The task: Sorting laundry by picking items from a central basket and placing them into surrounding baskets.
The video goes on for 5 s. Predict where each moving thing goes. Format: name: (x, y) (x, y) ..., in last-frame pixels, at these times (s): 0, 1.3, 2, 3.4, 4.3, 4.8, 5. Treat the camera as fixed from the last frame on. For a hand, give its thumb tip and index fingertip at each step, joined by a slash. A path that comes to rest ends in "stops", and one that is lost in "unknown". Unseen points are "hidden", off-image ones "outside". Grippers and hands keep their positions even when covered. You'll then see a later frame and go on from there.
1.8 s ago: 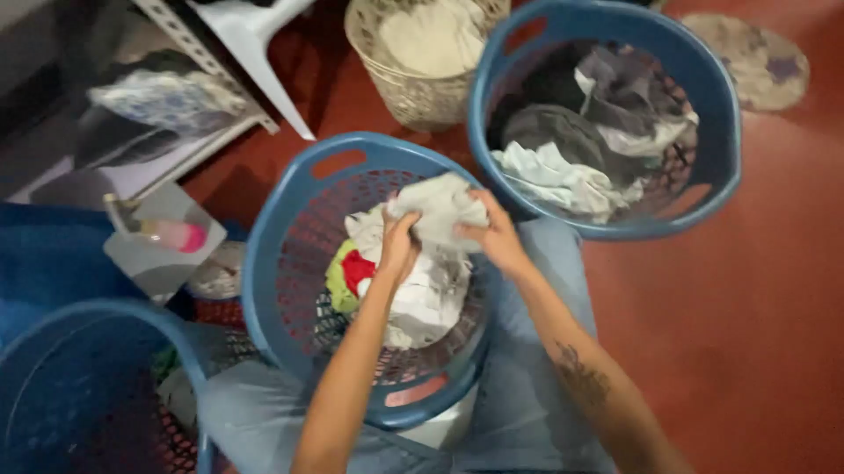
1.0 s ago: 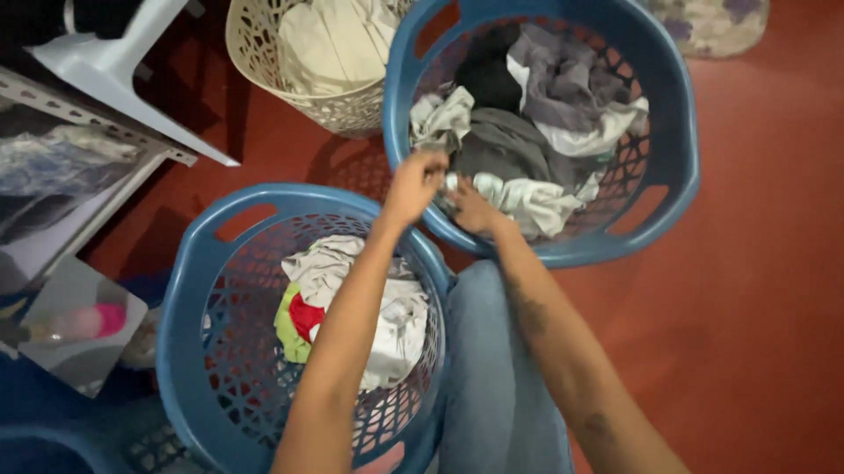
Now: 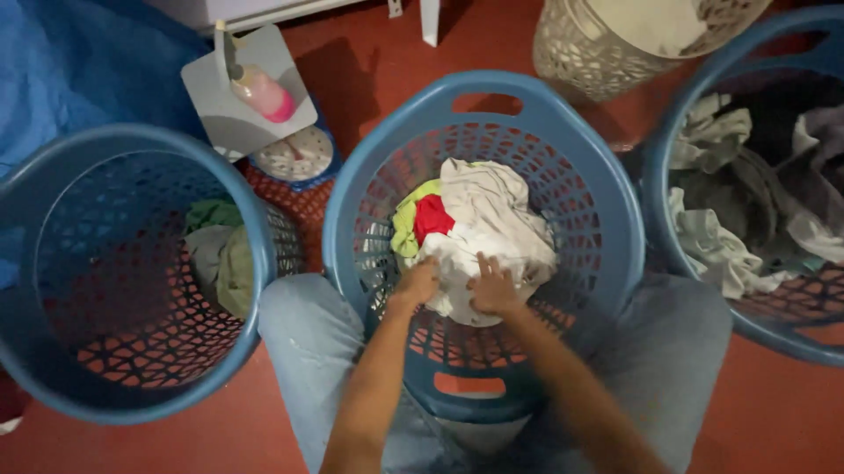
white garment: (464, 274) (514, 249) (471, 212) (475, 278) (488, 282) (534, 275) (543, 273)
left hand: (439, 276)/(438, 264) (450, 288)/(443, 261) (357, 203)/(347, 185) (412, 216)/(418, 216) (468, 304)/(458, 294) (417, 277)/(399, 266) (416, 249)/(378, 237)
right hand: (465, 294)/(464, 275) (580, 196)/(543, 195) (590, 187)/(582, 178) (530, 274)/(538, 260) (536, 264)/(527, 248) (618, 289)/(611, 279) (646, 287)/(642, 274)

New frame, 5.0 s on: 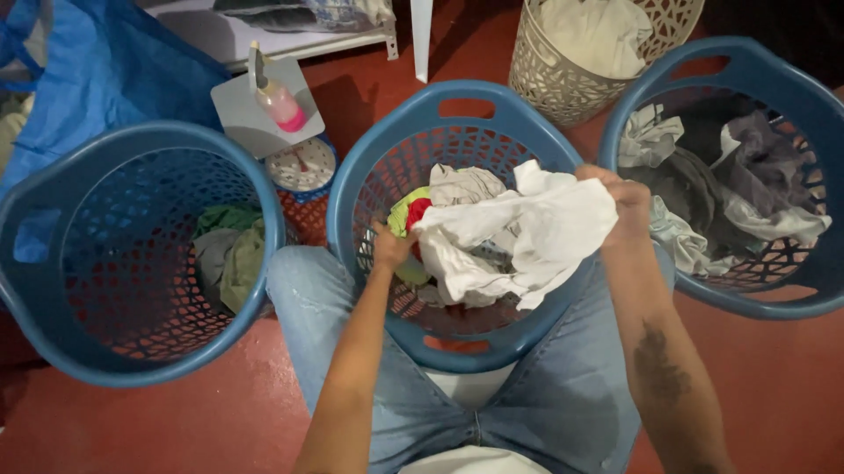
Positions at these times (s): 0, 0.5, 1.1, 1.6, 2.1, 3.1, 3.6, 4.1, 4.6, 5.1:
white garment: (527, 233) (502, 205) (462, 203) (459, 191) (465, 220) (461, 195) (546, 175) (774, 187) (732, 221) (726, 214)
left hand: (419, 229)/(385, 222) (415, 220)/(411, 215) (444, 202)/(447, 179) (481, 232)/(482, 216) (467, 213)/(456, 220) (421, 197)/(426, 187) (510, 177)/(494, 120) (715, 200)/(751, 145) (653, 250)/(700, 230) (662, 219)/(675, 214)
right hand: (601, 202)/(597, 194) (559, 153)/(559, 140) (465, 217)/(473, 164) (512, 191)/(504, 179) (480, 213)/(485, 193) (489, 204)/(517, 188) (575, 184)/(597, 165) (765, 205)/(832, 192) (678, 257)/(719, 218) (688, 252)/(724, 224)

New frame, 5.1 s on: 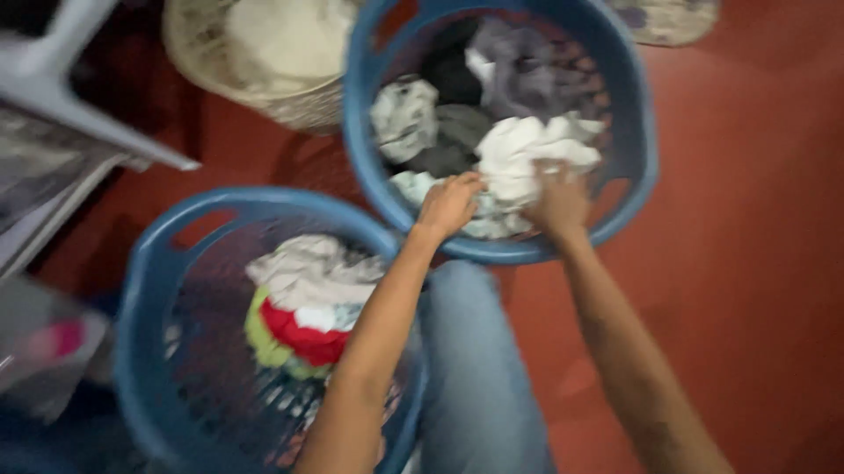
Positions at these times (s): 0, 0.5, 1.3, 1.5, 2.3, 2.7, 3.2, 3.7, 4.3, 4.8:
beige garment with red stripe: (314, 271) (314, 271) (296, 301) (285, 360) (299, 372) (314, 373) (319, 364) (318, 366) (281, 389) (201, 373)
left hand: (476, 205)/(485, 190) (248, 346)/(254, 339) (287, 358)/(290, 347) (208, 360)/(258, 356) (218, 428)/(212, 416) (294, 448)/(272, 439) (279, 400)/(277, 397) (256, 408)/(263, 402) (191, 451)/(178, 441) (119, 468)/(93, 453)
right hand: (522, 214)/(536, 166) (328, 271)/(330, 254) (304, 366)/(315, 323) (288, 435)/(267, 409) (297, 388)/(293, 342) (303, 389)/(293, 365) (313, 372)/(309, 366) (307, 364)/(314, 355) (259, 394)/(275, 378) (154, 435)/(171, 424)

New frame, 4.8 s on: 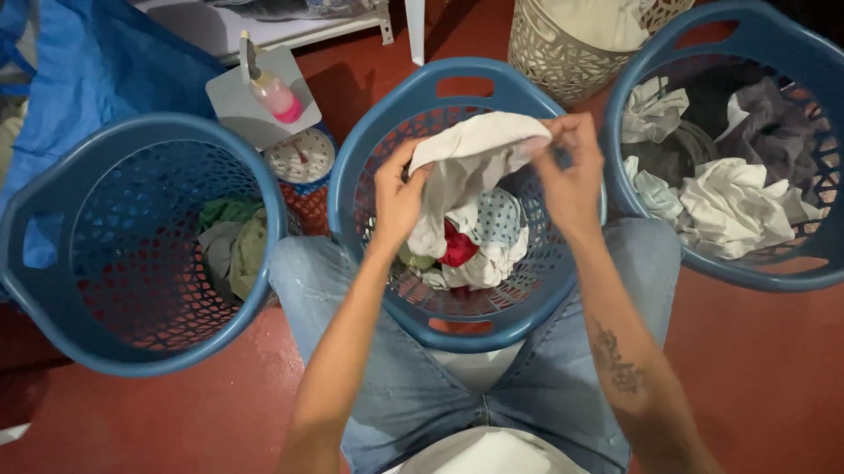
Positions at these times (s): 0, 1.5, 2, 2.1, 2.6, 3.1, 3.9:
beige garment with red stripe: (468, 161) (462, 234) (456, 231) (456, 228) (465, 233) (460, 245) (464, 241)
left hand: (431, 164)/(437, 140) (436, 223)/(439, 235) (455, 236)/(444, 232) (463, 247)/(452, 243) (434, 234)/(431, 225) (424, 222)/(424, 216) (434, 221)/(438, 226)
right hand: (521, 139)/(548, 135) (477, 231)/(476, 222) (445, 254)/(458, 223) (450, 261)/(450, 246) (506, 219)/(507, 215) (506, 223)/(509, 218) (485, 244)/(498, 226)

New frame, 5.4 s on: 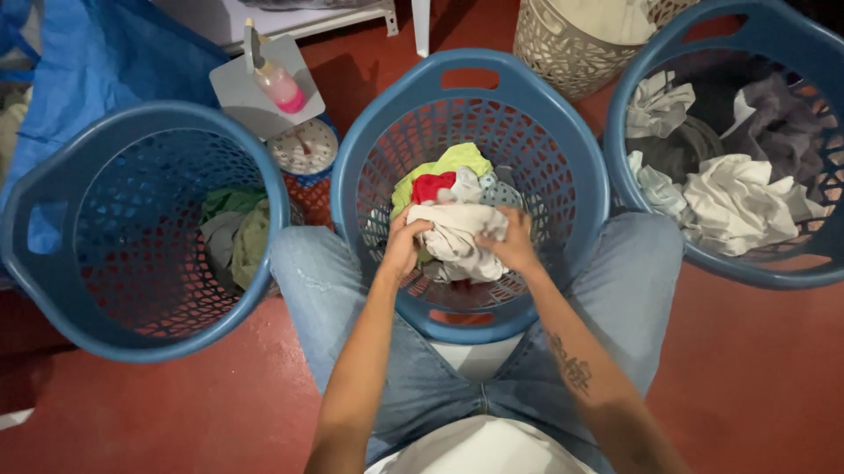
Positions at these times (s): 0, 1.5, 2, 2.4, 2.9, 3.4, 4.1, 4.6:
beige garment with red stripe: (458, 234) (508, 183) (741, 138) (676, 162) (675, 160) (663, 160) stops
left hand: (434, 226)/(429, 201) (481, 149)/(468, 157) (694, 126)/(708, 83) (648, 204)/(644, 188) (656, 192)/(634, 191) (479, 178)/(469, 183) (433, 251)/(430, 257) (448, 246)/(445, 247)
right hand: (475, 240)/(499, 210) (513, 219)/(547, 166) (735, 181)/(809, 149) (637, 216)/(644, 187) (649, 207)/(650, 190) (669, 177)/(678, 174) (488, 254)/(489, 244) (465, 231)/(465, 220)

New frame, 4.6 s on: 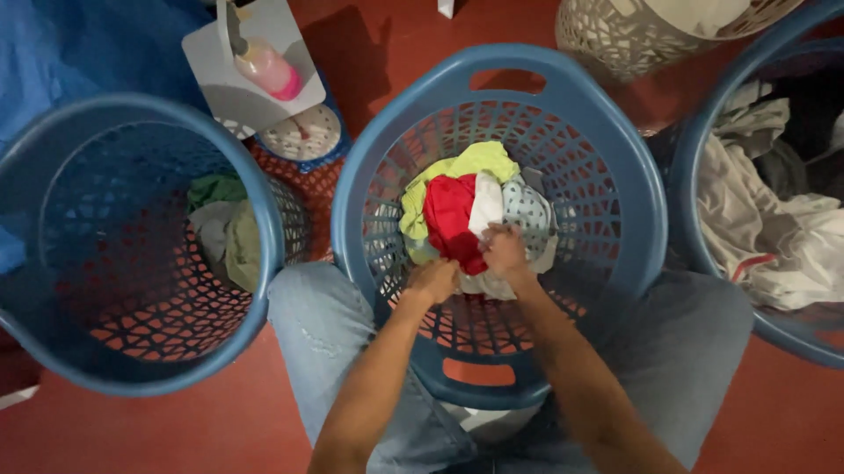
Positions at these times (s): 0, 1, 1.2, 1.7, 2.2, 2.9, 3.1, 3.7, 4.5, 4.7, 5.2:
small white sock: (487, 205) (478, 286) (474, 278) (481, 283) (479, 295) (477, 299) (482, 288) (471, 295) (486, 302) (483, 282) (488, 268)
left hand: (460, 277)/(456, 274) (481, 302)/(473, 288) (468, 286)/(462, 278) (462, 266)/(469, 261) (472, 286)/(473, 273) (463, 291)/(472, 273) (470, 285)/(467, 260) (457, 288)/(455, 274) (493, 293)/(492, 288) (482, 278)/(480, 265) (475, 269)/(470, 258)
right hand: (479, 247)/(480, 233) (491, 295)/(488, 285) (497, 279)/(493, 275) (486, 290)/(491, 290) (476, 300)/(486, 290) (474, 304)/(483, 295) (487, 282)/(493, 276) (474, 296)/(479, 293) (491, 281)/(497, 277) (519, 268)/(505, 264) (524, 260)/(520, 259)

